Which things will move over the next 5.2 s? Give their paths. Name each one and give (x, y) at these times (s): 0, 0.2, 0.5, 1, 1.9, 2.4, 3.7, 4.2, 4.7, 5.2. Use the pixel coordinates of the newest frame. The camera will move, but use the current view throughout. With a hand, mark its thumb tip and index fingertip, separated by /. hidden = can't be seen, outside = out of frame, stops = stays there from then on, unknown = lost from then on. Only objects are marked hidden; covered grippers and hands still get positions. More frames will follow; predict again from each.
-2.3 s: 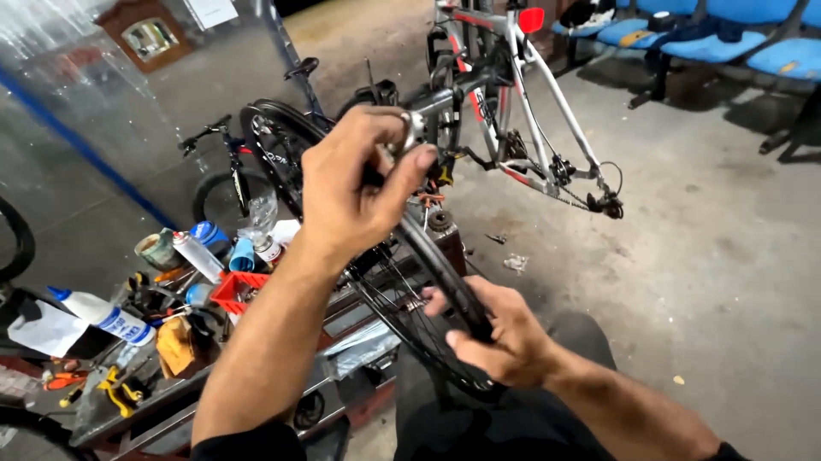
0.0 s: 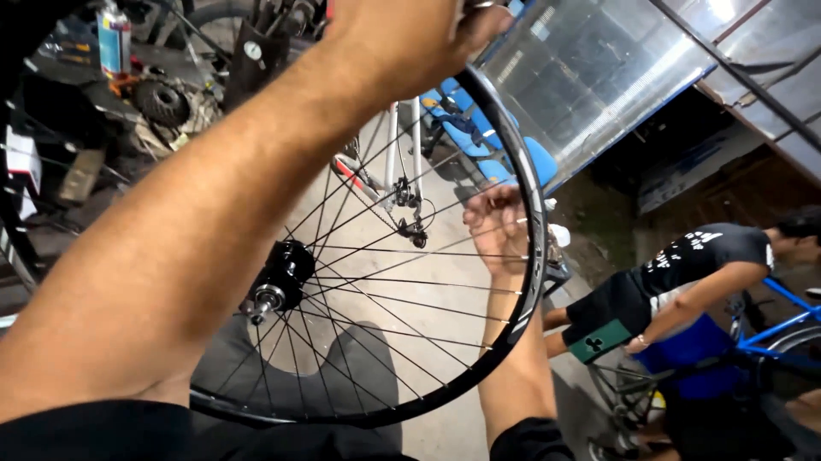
black spoked bicycle wheel: (285, 271) (291, 278) (290, 284) (312, 306) (283, 285) (287, 284) (301, 303) (306, 314) (335, 297) (308, 291)
round silver spoke wrench: (489, 5) hidden hidden hidden outside outside (573, 43) outside (533, 251) (525, 273)
right hand: (505, 218)/(504, 196) (515, 194)/(502, 176) (519, 198)/(508, 186) (553, 235)/(550, 226) (516, 222)/(506, 207) (521, 224)/(513, 215) (524, 186)/(502, 174) (531, 208)/(515, 196) (576, 268)/(586, 177) (545, 312)/(571, 241)

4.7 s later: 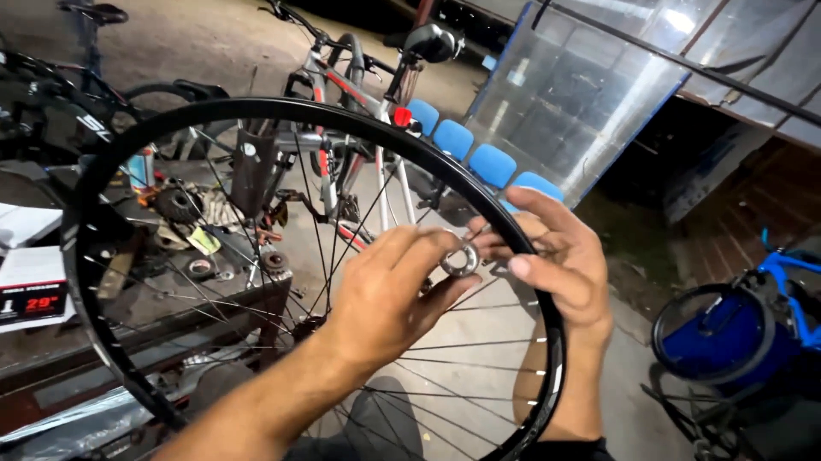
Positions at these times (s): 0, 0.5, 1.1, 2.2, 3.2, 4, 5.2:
black spoked bicycle wheel: (314, 327) (299, 330) (294, 326) (292, 325) (278, 318) (283, 307) (274, 312)
round silver spoke wrench: (459, 259) (474, 283) (473, 279) (475, 275) (461, 359) (468, 265) (449, 283)
left hand: (479, 279)/(456, 246) (482, 293)/(477, 275) (477, 299)/(484, 277) (473, 280)/(475, 258) (472, 370)/(470, 336) (469, 283)/(464, 251) (460, 305)/(447, 264)
right hand: (511, 270)/(506, 195) (508, 317)/(521, 252) (505, 316)/(507, 246) (514, 317)/(510, 251) (490, 314)/(482, 260) (489, 299)/(482, 245) (489, 311)/(497, 243)

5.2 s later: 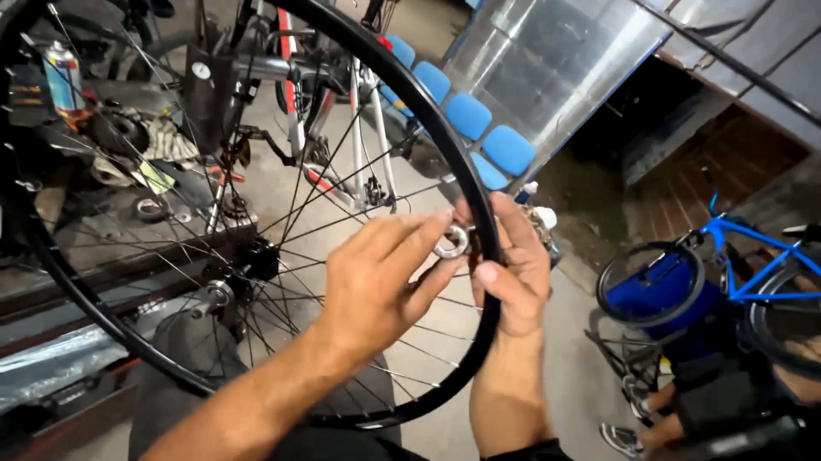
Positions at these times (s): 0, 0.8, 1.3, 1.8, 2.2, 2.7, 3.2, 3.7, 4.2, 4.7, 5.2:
black spoked bicycle wheel: (249, 266) (282, 268) (266, 268) (256, 267) (260, 263) (276, 273) (281, 260) (280, 264) (266, 269) stops
round silver spoke wrench: (450, 241) (457, 235) (471, 239) (463, 242) (467, 234) (463, 251) (452, 256) (455, 240) (439, 211) (441, 210) (450, 214)
left hand: (460, 264)/(449, 219) (454, 258)/(452, 210) (468, 238)/(471, 230) (456, 242)/(458, 220) (471, 246)/(465, 221) (471, 270)/(471, 254) (458, 277)/(453, 254) (464, 256)/(455, 228) (454, 229)/(440, 202) (455, 226)/(438, 199) (464, 229)/(447, 198)
right hand: (486, 270)/(498, 198) (478, 274)/(477, 211) (485, 281)/(493, 208) (487, 274)/(493, 207) (487, 278)/(492, 208) (486, 216)/(473, 148) (495, 268)/(495, 214) (495, 282)/(506, 218) (489, 321)/(507, 260) (495, 319)/(506, 271) (496, 321)/(508, 273)

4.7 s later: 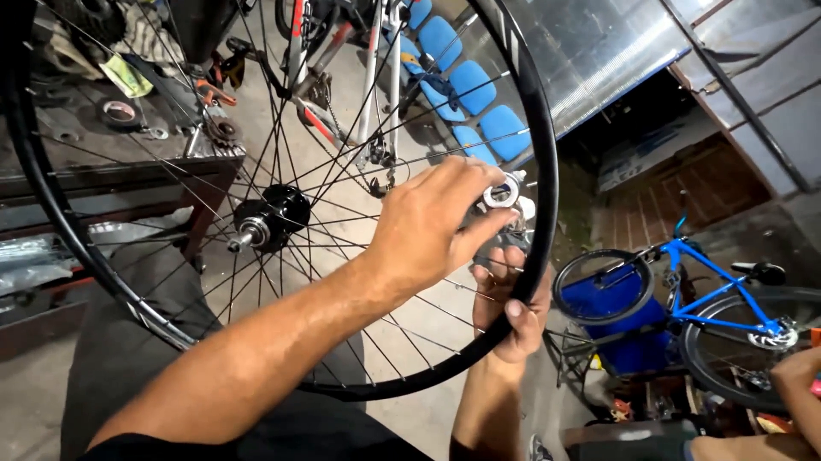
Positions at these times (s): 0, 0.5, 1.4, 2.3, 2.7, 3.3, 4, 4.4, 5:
black spoked bicycle wheel: (273, 216) (274, 216) (308, 230) (295, 232) (275, 204) (289, 206) (310, 201) (302, 199) (297, 224)
round silver spoke wrench: (500, 191) (509, 197) (547, 217) (537, 219) (510, 262) (495, 254) (513, 179) stops
left hand: (510, 211)/(502, 178) (519, 216)/(512, 179) (542, 239)/(544, 198) (530, 215)/(539, 194) (519, 302)/(523, 240) (502, 277)/(510, 245) (522, 207)/(527, 158) (517, 198)/(520, 156) (523, 204)/(520, 156)
right hand: (508, 309)/(531, 264) (508, 311)/(533, 266) (541, 247)/(551, 180) (549, 251)/(561, 193) (515, 291)/(526, 241) (535, 224)/(504, 153) (532, 239)/(522, 157) (535, 241)/(524, 166) (529, 323)/(536, 242)

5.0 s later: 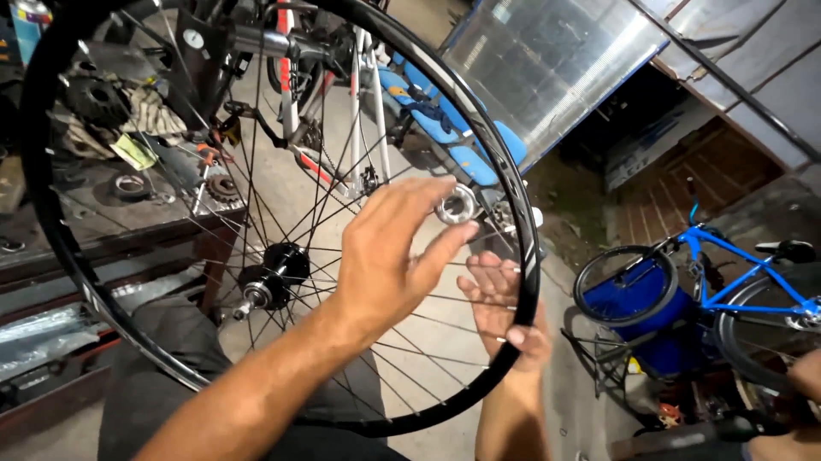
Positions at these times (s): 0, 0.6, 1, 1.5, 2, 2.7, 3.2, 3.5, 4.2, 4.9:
black spoked bicycle wheel: (277, 273) (276, 258) (271, 260) (266, 268) (267, 271) (267, 270) (269, 253) (266, 250) (269, 255) (279, 257)
round silver spoke wrench: (454, 204) (465, 215) (472, 206) (484, 225) (489, 232) (494, 253) (472, 305) (457, 282) (476, 252) (494, 244)
left hand: (470, 230)/(457, 187) (479, 235)/(465, 196) (486, 230)/(471, 190) (472, 240)/(485, 203) (483, 224)/(489, 219) (496, 257)/(497, 231) (474, 326)/(484, 283) (461, 298)/(460, 257) (479, 272)/(480, 224) (493, 266)/(494, 224)
right hand: (510, 339)/(506, 260) (488, 344)/(493, 275) (486, 348)/(493, 281) (507, 266)/(501, 187) (509, 276)/(514, 192) (509, 294)/(521, 246) (521, 278)/(509, 204) (500, 275)/(502, 203) (503, 285)/(501, 222) (504, 282)/(517, 213)

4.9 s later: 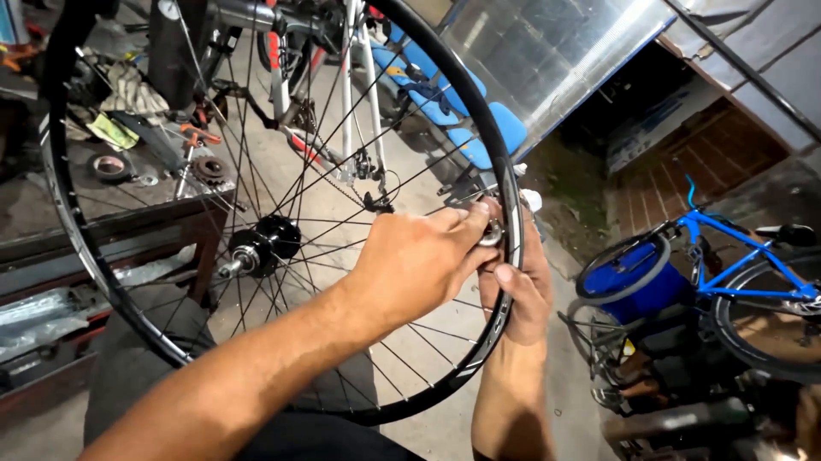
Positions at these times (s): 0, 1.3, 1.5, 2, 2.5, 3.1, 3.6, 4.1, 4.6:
black spoked bicycle wheel: (267, 245) (263, 230) (251, 231) (252, 230) (259, 228) (262, 228) (261, 227) (261, 230) (258, 223)
round silver spoke wrench: (489, 232) (468, 306) (464, 257) (464, 229) (479, 231) (488, 231) (495, 226) (493, 237) (486, 214)
left hand: (487, 254)/(489, 211) (460, 325)/(472, 289) (472, 284)/(461, 229) (472, 257)/(467, 200) (485, 253)/(488, 208) (485, 259)/(491, 212) (485, 229)/(486, 216) (496, 248)/(500, 220) (489, 237)/(492, 195)
right hand: (500, 271)/(514, 199) (501, 271)/(500, 208) (499, 268)/(495, 207) (501, 265)/(496, 203) (503, 264)/(513, 199) (504, 263)/(515, 212) (504, 266)/(518, 211) (506, 267)/(517, 220) (511, 243)/(525, 192)

